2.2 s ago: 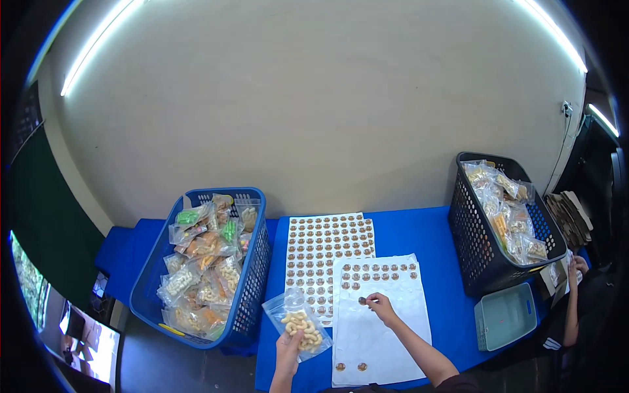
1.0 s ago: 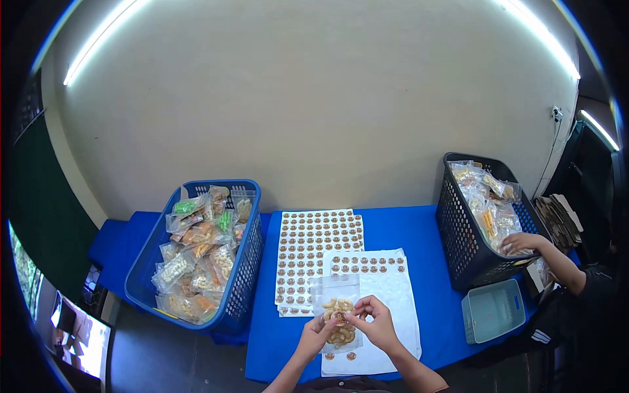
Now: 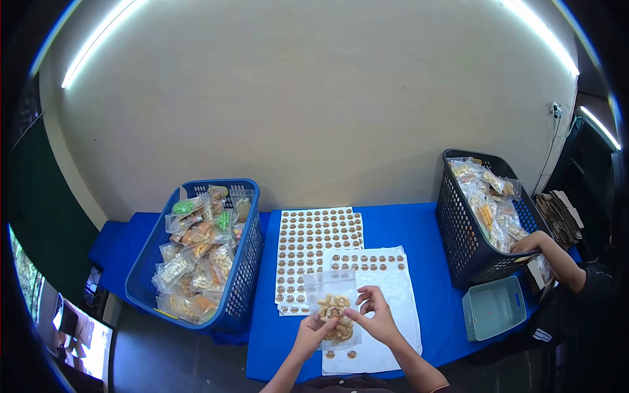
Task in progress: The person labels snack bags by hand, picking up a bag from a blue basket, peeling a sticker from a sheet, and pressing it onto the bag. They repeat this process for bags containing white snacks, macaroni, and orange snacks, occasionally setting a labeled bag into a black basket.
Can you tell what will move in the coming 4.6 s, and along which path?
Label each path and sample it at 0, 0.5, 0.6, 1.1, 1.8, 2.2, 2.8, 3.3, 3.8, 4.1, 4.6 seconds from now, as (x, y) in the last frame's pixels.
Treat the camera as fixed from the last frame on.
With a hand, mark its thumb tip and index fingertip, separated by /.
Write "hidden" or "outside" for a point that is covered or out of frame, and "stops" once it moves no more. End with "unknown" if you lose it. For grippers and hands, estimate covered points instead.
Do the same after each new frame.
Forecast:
clear bag of pale curved snacks: (333, 311) (339, 312) (347, 311) (370, 309) (359, 308) (358, 312) (360, 309) (358, 309) (359, 310) (360, 311) (345, 323)
round brown sticker: (333, 313) (340, 314) (347, 315) (370, 314) (359, 315) (358, 318) (362, 312) (358, 312) (358, 313) (359, 314) (345, 328)
left hand: (334, 319)/(337, 311) (339, 320)/(341, 313) (349, 324)/(348, 314) (370, 322)/(368, 310) (356, 312)/(355, 304) (354, 315)/(354, 307) (353, 313)/(353, 309) (354, 317)/(354, 315) (351, 317)/(350, 318) (354, 318)/(351, 322) (327, 302)/(333, 305)
right hand: (347, 312)/(360, 296) (348, 321)/(351, 310) (351, 317)/(355, 308) (376, 310)/(376, 310) (364, 312)/(363, 307) (367, 310)/(360, 308) (374, 303)/(364, 302) (368, 310)/(364, 302) (359, 322)/(360, 306) (362, 316)/(360, 308) (345, 328)/(344, 322)

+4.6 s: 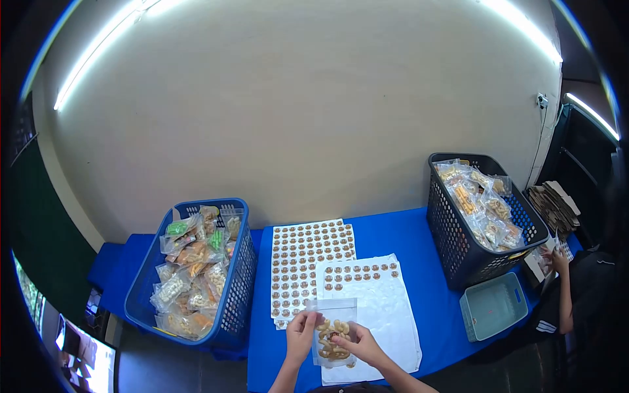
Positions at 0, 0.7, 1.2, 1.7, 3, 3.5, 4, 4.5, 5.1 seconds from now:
clear bag of pale curved snacks: (334, 333) (318, 327) (311, 334) (308, 333) (291, 325) (297, 339) (318, 315) (457, 212) hidden
round brown sticker: (335, 338) hidden hidden hidden hidden (303, 342) (321, 315) hidden hidden
left hand: (315, 314)/(321, 316) (308, 316)/(311, 317) (308, 319)/(310, 319) (305, 316)/(304, 317) (276, 306)/(280, 311) (280, 304)/(288, 303) (321, 325)/(326, 317) (306, 327)/(304, 315) (203, 279)/(203, 272)
right hand: (335, 339)/(334, 332) (342, 322)/(350, 307) (326, 337)/(334, 338) (330, 346)/(337, 346) (314, 343)/(321, 342) (329, 346)/(322, 350) (343, 331)/(340, 336) (463, 237)/(456, 236) (394, 298)/(395, 308)

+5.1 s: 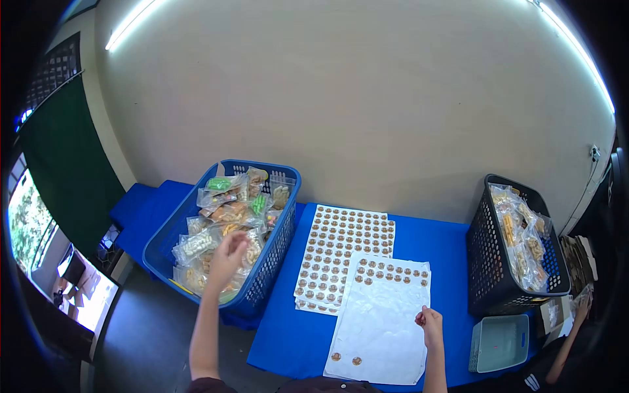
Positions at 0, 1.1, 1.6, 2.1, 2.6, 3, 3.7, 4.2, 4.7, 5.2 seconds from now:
clear bag of macaroni snacks: (252, 248) (249, 193) (374, 331) (354, 316) (312, 307) (296, 313) (308, 313) (337, 314) (361, 320) (361, 321)
round brown sticker: (369, 281) (369, 281) (369, 281) (369, 281) (369, 281) (368, 281) (366, 294) (376, 304) (369, 327) (368, 328)
left hand: (244, 245)/(245, 237) (254, 227)/(252, 223) (357, 325)/(359, 319) (348, 321)/(350, 311) (313, 306)/(316, 303) (295, 309)/(299, 306) (309, 312)/(311, 307) (339, 319)/(340, 311) (353, 321)/(358, 319) (356, 324)/(359, 318)
right hand: (424, 307)/(423, 318) (408, 341)/(404, 340) (391, 338)/(403, 318) (374, 337)/(374, 337) (358, 306)/(362, 302) (363, 293)/(372, 280) (365, 299)/(365, 293) (381, 306)/(381, 303) (374, 328)/(384, 321) (373, 329)/(383, 321)

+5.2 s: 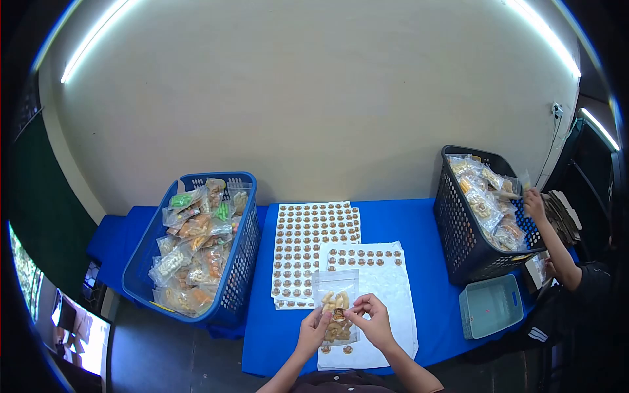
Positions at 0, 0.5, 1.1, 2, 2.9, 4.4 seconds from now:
left hand: (329, 313)/(332, 307) (335, 318)/(334, 308) (345, 323)/(338, 305) (336, 313)/(337, 308) stops

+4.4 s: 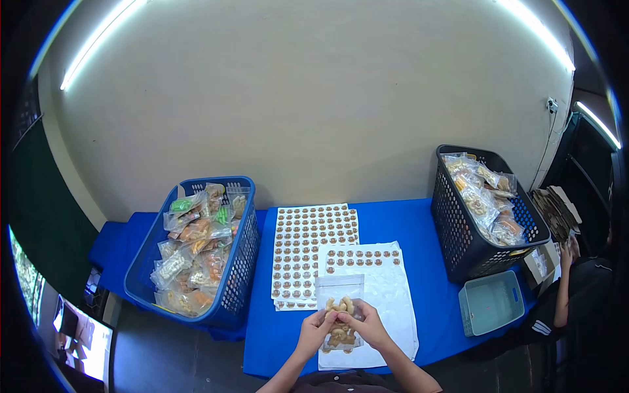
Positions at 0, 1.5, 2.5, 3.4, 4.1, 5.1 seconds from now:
clear bag of macaroni snacks: (341, 314) (338, 315) (325, 322) (320, 303) (300, 314) (322, 294)
round brown sticker: (341, 317) (337, 319) hidden hidden hidden (324, 293)
left hand: (334, 313)/(339, 311) (328, 311)/(331, 313) (323, 311)/(323, 310) (325, 317)/(322, 306) (283, 300)/(287, 308) (299, 297)/(317, 292)
right hand: (341, 313)/(342, 306) (342, 326)/(344, 312) (328, 317)/(336, 314) (325, 317)/(326, 315) (307, 328)/(315, 325) (347, 316)/(342, 316)

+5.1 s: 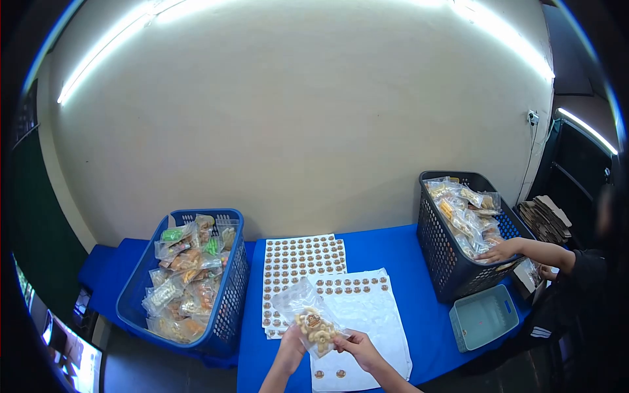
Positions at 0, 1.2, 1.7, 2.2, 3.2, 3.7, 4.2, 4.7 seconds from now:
clear bag of macaroni snacks: (311, 320) (459, 229) hidden hidden hidden hidden hidden hidden
clear bag of orange snacks: (190, 328) (190, 328) (190, 328) (190, 328) (193, 324) (190, 274) (358, 336) (346, 332)
left hand: (288, 323)/(305, 318) (287, 337)/(290, 331) (239, 320)/(241, 315) (195, 312)/(186, 306) (214, 332)/(204, 319) (162, 281)/(163, 274) (317, 327)/(322, 323) (297, 328)/(300, 318)
right hand: (336, 340)/(331, 341) (470, 248)/(459, 252) (404, 306)/(401, 316) (376, 349)/(373, 349) (367, 356)/(365, 355) (364, 355)/(362, 355) (385, 325)/(366, 331) (374, 333)/(367, 335)

